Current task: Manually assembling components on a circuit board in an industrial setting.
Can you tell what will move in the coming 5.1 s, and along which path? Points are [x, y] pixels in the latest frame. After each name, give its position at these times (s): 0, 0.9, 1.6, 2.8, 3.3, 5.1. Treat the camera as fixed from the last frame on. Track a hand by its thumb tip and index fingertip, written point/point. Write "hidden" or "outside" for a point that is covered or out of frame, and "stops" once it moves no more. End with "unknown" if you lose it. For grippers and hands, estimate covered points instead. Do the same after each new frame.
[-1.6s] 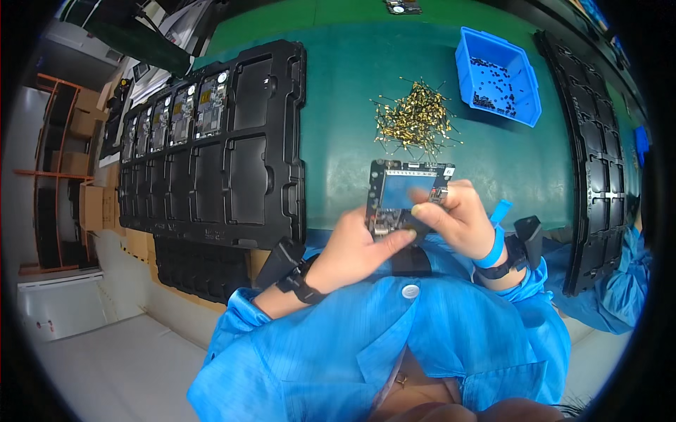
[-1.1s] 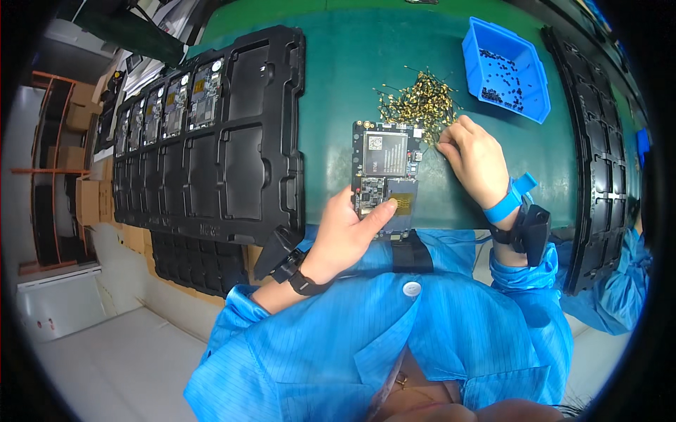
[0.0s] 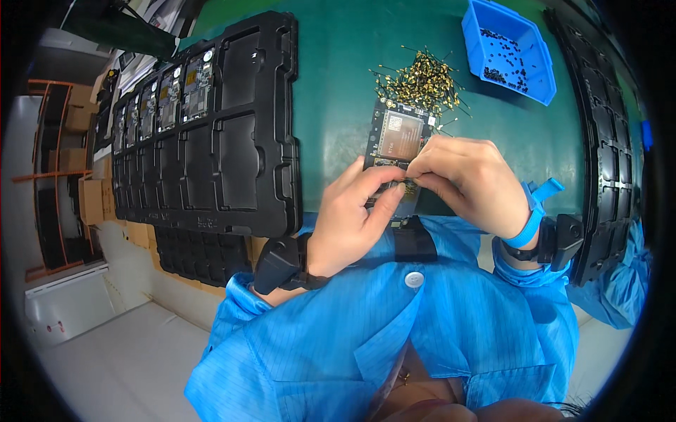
dark circuit board with metal shield: [393, 164] [392, 160] [400, 162] [391, 178] [378, 171] [397, 221]
thin black cable with gold connectors: [407, 178] [401, 181] [406, 178] [447, 188] [453, 192] [429, 181]
left hand: [397, 188]/[398, 173] [390, 184]/[392, 173] [400, 185]/[399, 176] [372, 175]/[367, 153] [332, 175]/[321, 140] [413, 197]/[407, 172]
right hand: [424, 183]/[419, 174] [408, 183]/[414, 156] [409, 181]/[411, 171] [448, 191]/[446, 189] [458, 187]/[454, 186] [438, 183]/[438, 183]

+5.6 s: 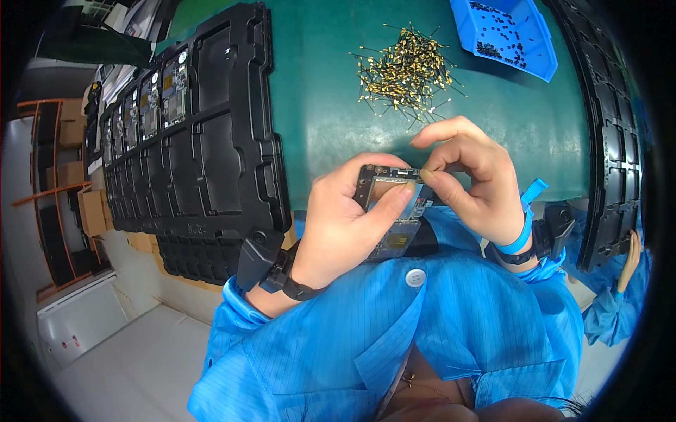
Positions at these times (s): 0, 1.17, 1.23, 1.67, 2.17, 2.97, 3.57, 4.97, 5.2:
dark circuit board with metal shield: [395, 218] [395, 222] [396, 223] [397, 223] [398, 223] [400, 220] [396, 215] [386, 206] [392, 209]
thin black cable with gold connectors: [423, 173] [424, 175] [424, 176] [426, 175] [427, 175] [433, 180] [435, 182] [430, 194] [434, 201]
left hand: [407, 190]/[399, 168] [411, 193]/[403, 170] [411, 194]/[403, 171] [409, 196]/[402, 168] [413, 193]/[404, 170] [411, 197]/[404, 170] [415, 198]/[409, 175] [403, 204]/[404, 184] [408, 211]/[411, 191]
right hand: [432, 175]/[433, 173] [430, 176]/[433, 171] [430, 176]/[433, 171] [431, 177]/[434, 170] [431, 177]/[436, 170] [431, 182]/[437, 174] [431, 182]/[439, 176] [425, 196]/[431, 188] [430, 200]/[433, 194]

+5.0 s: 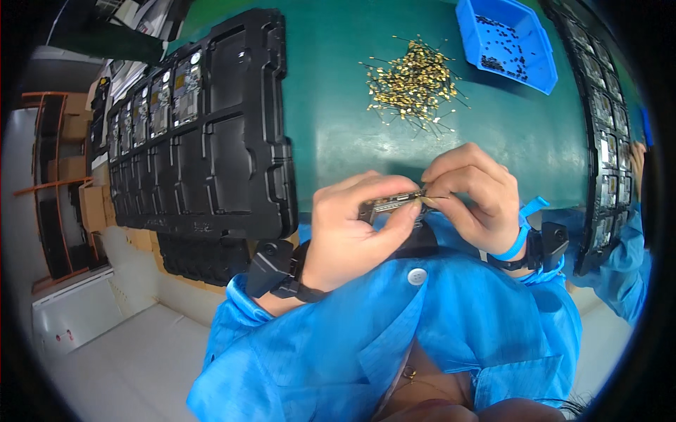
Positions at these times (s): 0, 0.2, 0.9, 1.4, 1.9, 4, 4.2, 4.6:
dark circuit board with metal shield: [393, 208] [398, 211] [401, 228] [403, 239] [397, 217] [400, 210] stops
thin black cable with gold connectors: [434, 197] [439, 203] [445, 225] [447, 238] [439, 211] stops
left hand: [409, 206]/[411, 187] [414, 213]/[416, 194] [418, 227]/[420, 212] [423, 236]/[426, 223] [415, 222]/[419, 204] [412, 216]/[415, 198] [412, 218]/[413, 198] [411, 214]/[406, 203]
right hand: [430, 199]/[436, 191] [435, 203]/[438, 197] [440, 224]/[442, 216] [440, 237]/[444, 229] [436, 215]/[440, 207] [433, 207]/[437, 202] stops

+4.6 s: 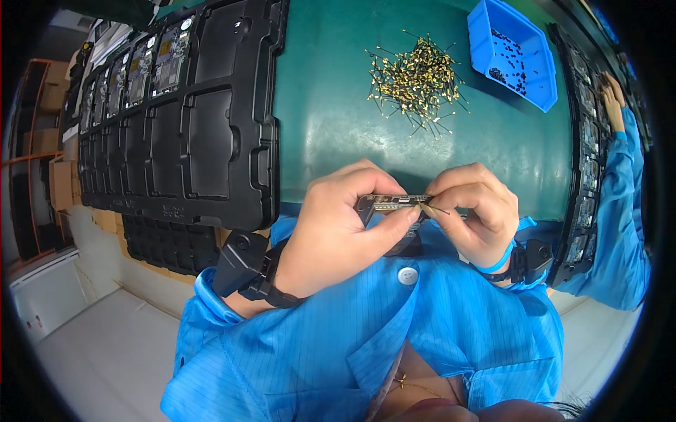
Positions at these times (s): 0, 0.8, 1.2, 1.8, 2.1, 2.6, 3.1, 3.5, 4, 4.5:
dark circuit board with metal shield: [393, 207] [392, 210] [390, 211] [391, 213] [391, 213] [392, 213] [394, 213] [382, 211] [384, 178] [396, 224]
thin black cable with gold connectors: [435, 208] [433, 211] [432, 213] [432, 216] [435, 214] [427, 206] [427, 196] [411, 162] stops
left hand: [404, 214]/[400, 202] [406, 218]/[403, 200] [405, 219]/[404, 203] [407, 220]/[404, 205] [409, 222]/[406, 208] [411, 218]/[411, 202] [411, 216]/[412, 200] [395, 182]/[351, 123] [428, 239]/[382, 128] [397, 213]/[398, 185]
right hand: [428, 207]/[435, 202] [428, 209]/[434, 203] [427, 212]/[432, 205] [427, 215]/[432, 208] [427, 213]/[433, 207] [431, 206]/[435, 202] [433, 196]/[435, 194] [402, 217]/[397, 158] [384, 218]/[416, 101] [429, 153]/[408, 149]

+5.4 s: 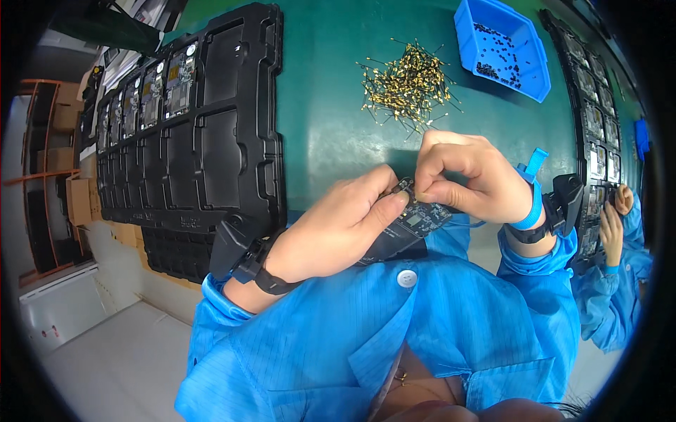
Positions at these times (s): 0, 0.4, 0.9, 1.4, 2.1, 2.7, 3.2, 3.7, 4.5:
thin black cable with gold connectors: [414, 192] [422, 197] [421, 198] [420, 199] [419, 201] [420, 217] stops
left hand: [405, 200]/[385, 203] [408, 206]/[390, 203] [413, 205]/[387, 209] [408, 203]/[390, 206] [413, 212]/[393, 206] [414, 227]/[398, 222] [415, 230]/[402, 223] [415, 231]/[403, 224] [410, 233]/[397, 226]

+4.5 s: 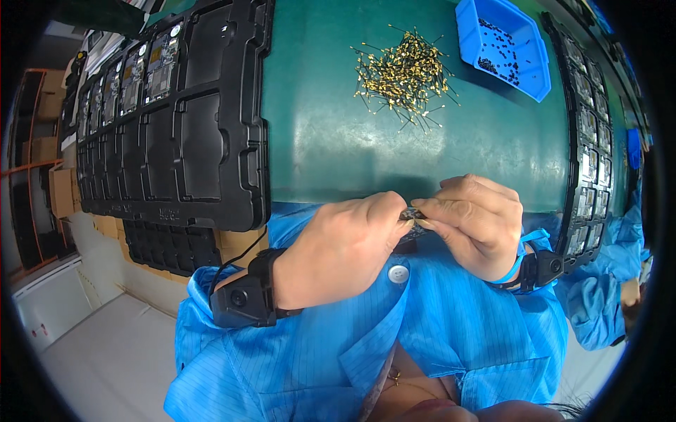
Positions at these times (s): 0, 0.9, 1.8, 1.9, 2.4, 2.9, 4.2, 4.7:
dark circuit board with metal shield: [412, 223] [400, 225] [402, 227] [403, 226] [408, 231] [393, 217] [307, 245] [315, 237]
thin black cable with gold connectors: [415, 216] [406, 195] [397, 194] [397, 194] [400, 200] hidden [366, 173] [378, 170]
left hand: [405, 229]/[391, 221] [391, 210]/[378, 203] [396, 211]/[383, 208] [396, 213]/[383, 210] [399, 216]/[387, 212] [393, 185]/[376, 179] [345, 192]/[373, 217] [357, 197]/[382, 206]
right hand: [426, 222]/[424, 206] [424, 186]/[411, 174] [408, 199]/[399, 198] [409, 195]/[398, 194] [413, 198]/[402, 203] [416, 171]/[395, 162] [388, 201]/[372, 186] [383, 176]/[362, 168]

